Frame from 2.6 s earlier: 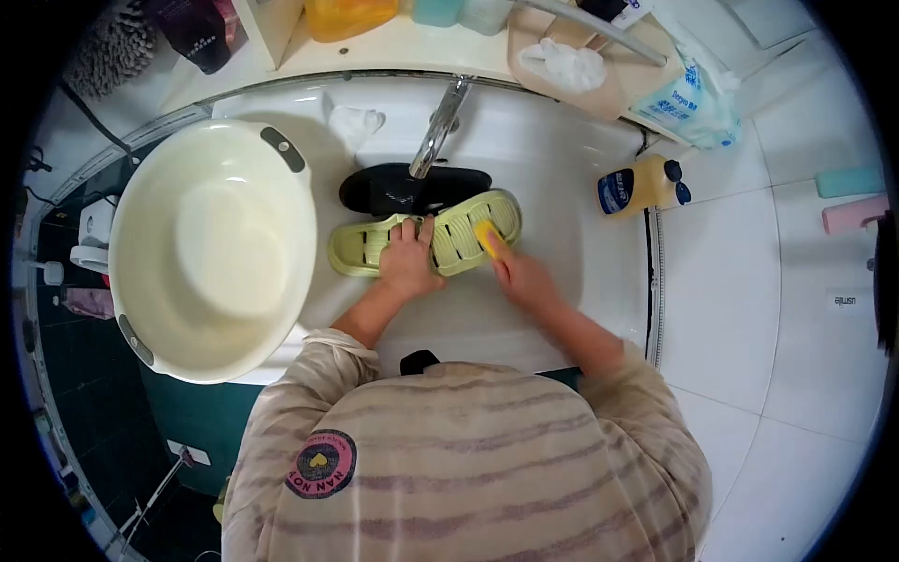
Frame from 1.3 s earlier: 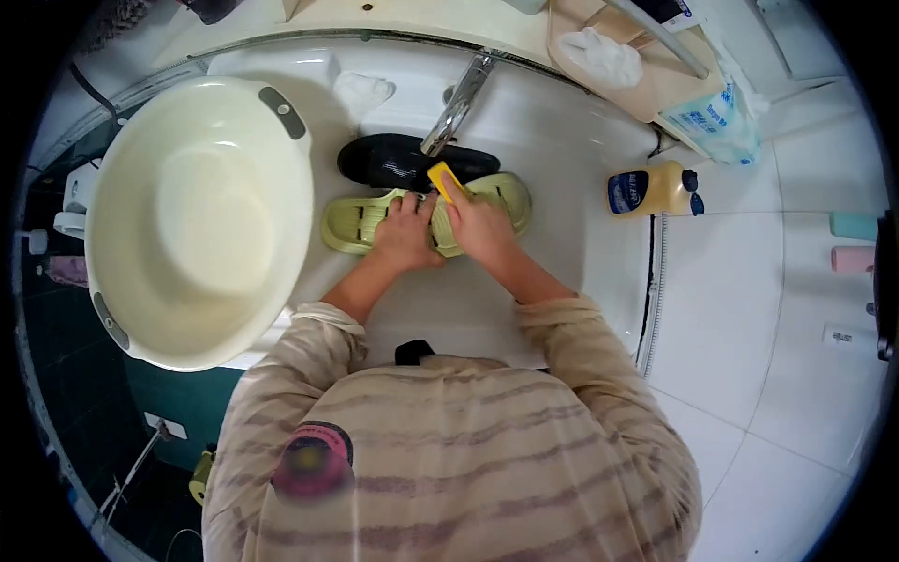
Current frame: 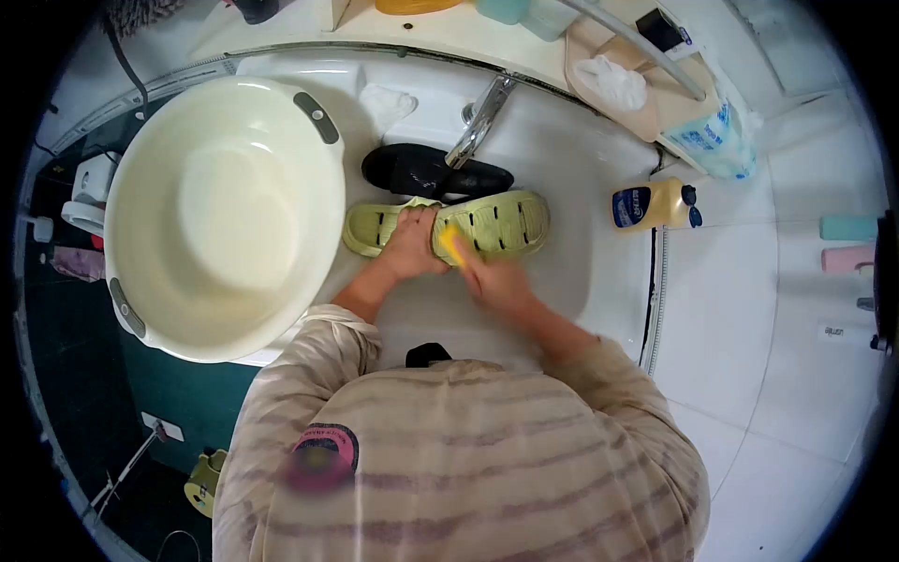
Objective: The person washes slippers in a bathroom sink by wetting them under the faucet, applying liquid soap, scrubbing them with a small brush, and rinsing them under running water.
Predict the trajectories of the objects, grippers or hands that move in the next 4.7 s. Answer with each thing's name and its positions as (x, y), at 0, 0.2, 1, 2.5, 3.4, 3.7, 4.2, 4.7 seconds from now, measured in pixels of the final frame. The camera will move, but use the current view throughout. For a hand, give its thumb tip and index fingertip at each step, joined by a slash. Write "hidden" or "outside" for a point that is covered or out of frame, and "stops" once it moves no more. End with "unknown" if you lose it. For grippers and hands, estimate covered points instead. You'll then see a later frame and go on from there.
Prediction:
light green slipper: (485, 226) (492, 222) (492, 211) (522, 229) (524, 228) (483, 265) (496, 269) (479, 232)
yellow and red scrub brush: (455, 246) (457, 199) (434, 222) (513, 240) (540, 220) (531, 243) (589, 244) (533, 214)
left hand: (444, 265)/(436, 206) (447, 264)/(438, 205) (442, 238)/(429, 192) (463, 232)/(486, 241) (488, 240)/(496, 235) (433, 287)/(428, 259) (428, 278)/(418, 244) (479, 273)/(487, 205)
right hand: (463, 265)/(459, 230) (463, 236)/(457, 201) (443, 250)/(439, 213) (506, 264)/(517, 229) (539, 243)/(547, 208) (525, 269)/(536, 230) (587, 255)/(579, 233) (528, 236)/(540, 209)

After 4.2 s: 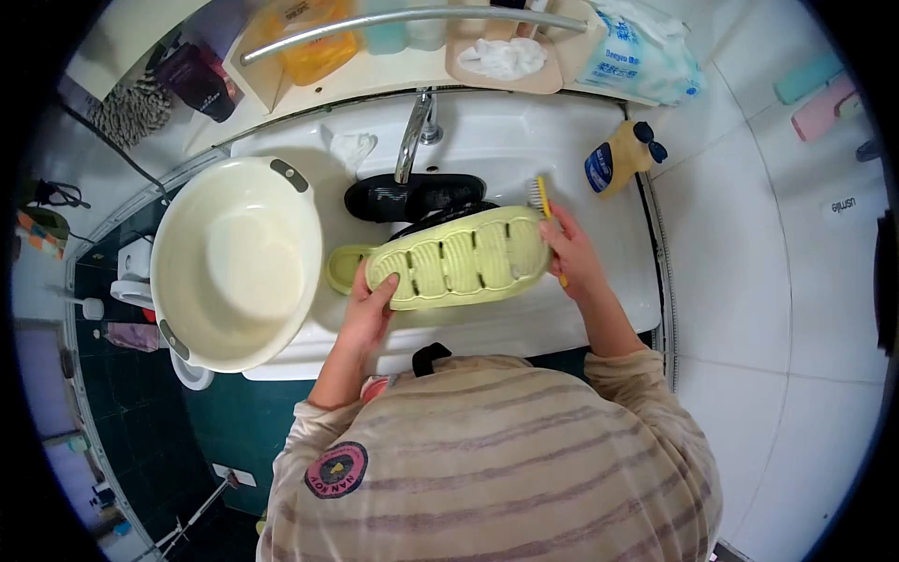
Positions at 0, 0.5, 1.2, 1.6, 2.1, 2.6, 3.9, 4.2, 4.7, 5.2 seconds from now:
light green slipper: (458, 259) (451, 233) (461, 233) (462, 234) (464, 236) (467, 238) (467, 240) (456, 227) (418, 232) (417, 229)
yellow and red scrub brush: (546, 214) (498, 202) (491, 198) (486, 219) (477, 195) (479, 229) (466, 207) (472, 208) (483, 211) (495, 214)
left hand: (398, 278)/(391, 254) (462, 270)/(451, 207) (468, 267)/(454, 208) (469, 263)/(455, 206) (469, 265)/(456, 204) (469, 267)/(466, 206) (468, 267)/(467, 210) (464, 266)/(445, 194) (420, 244)/(381, 206) (416, 241)/(384, 204)
right hand: (543, 223)/(538, 206) (498, 225)/(506, 197) (490, 227)/(500, 204) (486, 238)/(495, 213) (484, 227)/(486, 201) (488, 248)/(483, 221) (482, 219)/(481, 204) (503, 200)/(502, 187) (405, 99)/(411, 91) (407, 94)/(405, 94)

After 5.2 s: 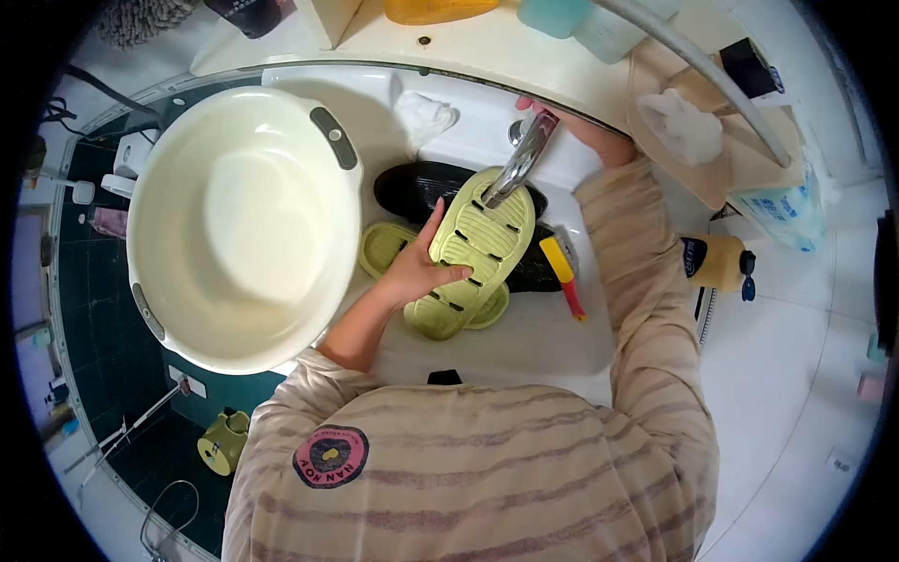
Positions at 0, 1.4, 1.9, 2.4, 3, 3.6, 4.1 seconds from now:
light green slipper: (475, 253) (465, 273) (463, 274) (473, 239) (498, 220) (484, 233) (464, 264)
left hand: (470, 271)/(442, 202) (463, 276)/(458, 225) (450, 272)/(446, 222) (449, 251)/(443, 210) (461, 269)/(439, 207) (445, 253)/(437, 221) (457, 279)/(450, 212)
right hand: (534, 90)/(529, 85) (480, 247)/(479, 204) (475, 219)/(491, 175) (514, 214)/(529, 182) (547, 219)/(553, 193) (540, 227)/(535, 202) (483, 247)/(502, 205)

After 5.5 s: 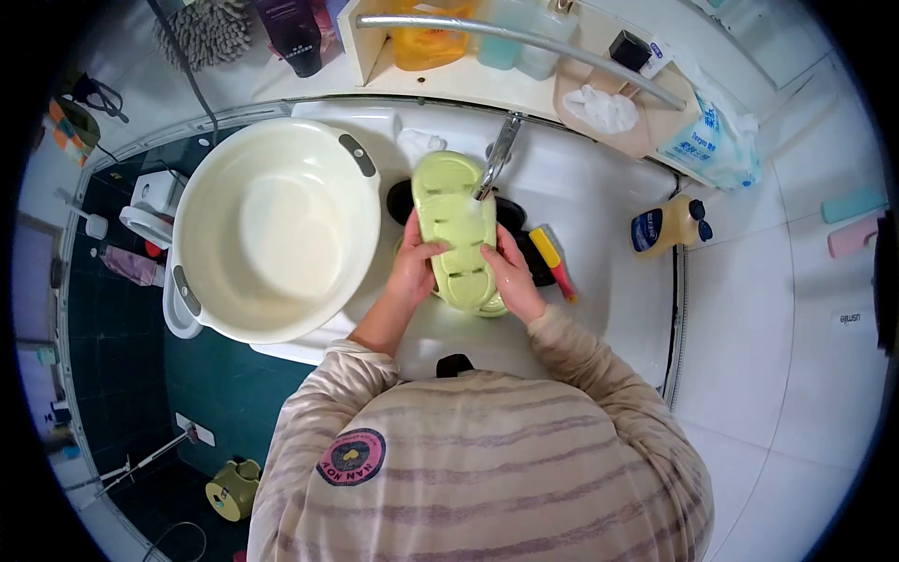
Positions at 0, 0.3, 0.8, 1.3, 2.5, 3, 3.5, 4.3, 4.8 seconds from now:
light green slipper: (455, 230) (435, 209) (437, 202) (491, 244) (485, 238) (439, 245) (455, 238) (640, 307) (623, 310)
light green slipper: (487, 305) (487, 305) (487, 305) (487, 305) (487, 305) (487, 305) (487, 305) (502, 296) (473, 281)
left hand: (444, 248)/(434, 204) (431, 227)/(405, 190) (440, 223)/(417, 192) (437, 248)/(427, 233) (446, 240)/(442, 213) (410, 279)/(395, 249) (415, 281)/(405, 257) (466, 280)/(469, 244) (442, 227)/(454, 226)
right hand: (485, 244)/(482, 225) (494, 240)/(480, 230) (495, 223)/(479, 208) (544, 270)/(526, 255) (540, 294)/(524, 275) (511, 251)/(503, 220) (521, 230)/(520, 212) (679, 349)/(696, 338) (613, 331)/(627, 310)

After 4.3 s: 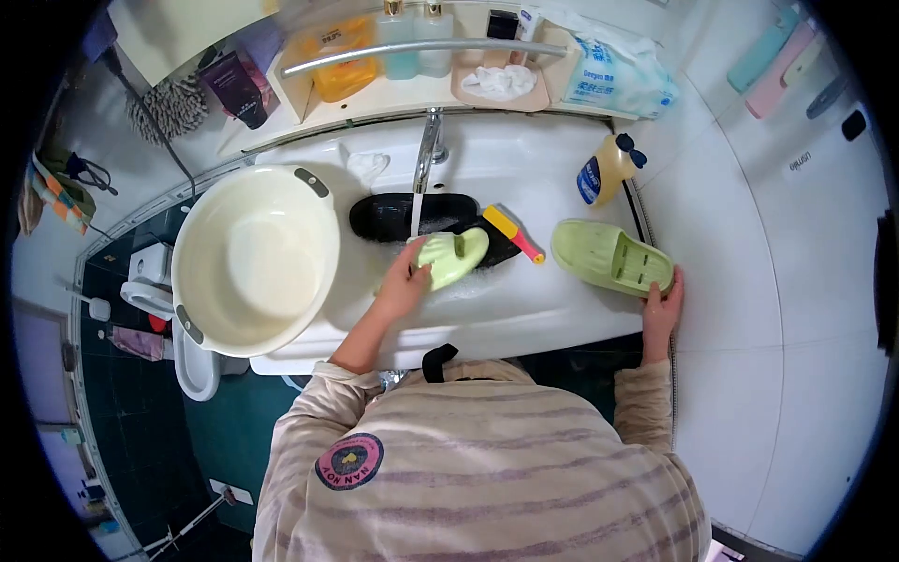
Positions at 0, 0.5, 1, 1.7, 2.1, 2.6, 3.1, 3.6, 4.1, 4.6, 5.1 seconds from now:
light green slipper: (612, 259) (593, 264) stops
light green slipper: (444, 259) (425, 255) (415, 233) (394, 206) (409, 220) (448, 234) (439, 237) (423, 224) (428, 225) (422, 239) (451, 208)
left hand: (428, 267)/(423, 236) (398, 228)/(410, 226) (390, 228)/(410, 227) (395, 219)/(379, 207) (404, 232)/(398, 225) (383, 213)/(415, 216) (401, 222)/(414, 214) (375, 210)/(388, 203) (395, 210)/(401, 204) (406, 253)/(403, 238) (449, 248)/(434, 196)
right hand: (656, 281)/(672, 266) (571, 273)/(577, 249) (428, 224)/(428, 204) (452, 223)/(438, 228) (462, 228)/(447, 226) (496, 277)/(489, 252) (492, 287)/(478, 265) (479, 252)/(483, 227) (480, 249)/(485, 230) (493, 259)/(494, 232) (596, 282)/(598, 240)

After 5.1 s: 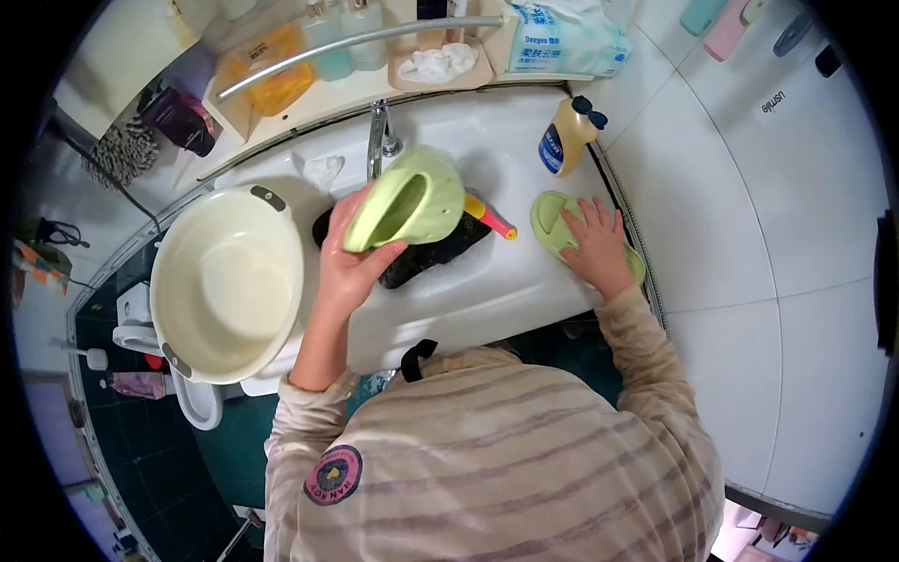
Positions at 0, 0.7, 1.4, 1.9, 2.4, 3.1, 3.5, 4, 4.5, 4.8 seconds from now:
light green slipper: (405, 201) (598, 220) (618, 202) (618, 205) (618, 215) stops
yellow and red scrub brush: (487, 215) (487, 215) (487, 215) (487, 215) (469, 202) (425, 229) (405, 263) (404, 264) (410, 252) (495, 212)
black slipper: (434, 250) (437, 239) (439, 238) (437, 238) (429, 239) (437, 236) (440, 232) (441, 228) (443, 234) (442, 245)
left hand: (403, 245)/(381, 194) (429, 264)/(416, 235) (409, 287)/(388, 240) (409, 287)/(385, 239) (410, 288)/(381, 239) (412, 281)/(376, 240) (405, 281)/(372, 234) (401, 278)/(387, 238) (400, 287)/(388, 248) (399, 293)/(386, 252)
right hand: (570, 253)/(566, 210) (630, 266)/(649, 214) (635, 196)/(645, 183) (626, 225)/(634, 198) (466, 224)/(472, 194) (436, 242)/(437, 239) (418, 270)/(408, 252) (421, 273)/(407, 251) (423, 261)/(413, 238) (486, 224)/(493, 202)

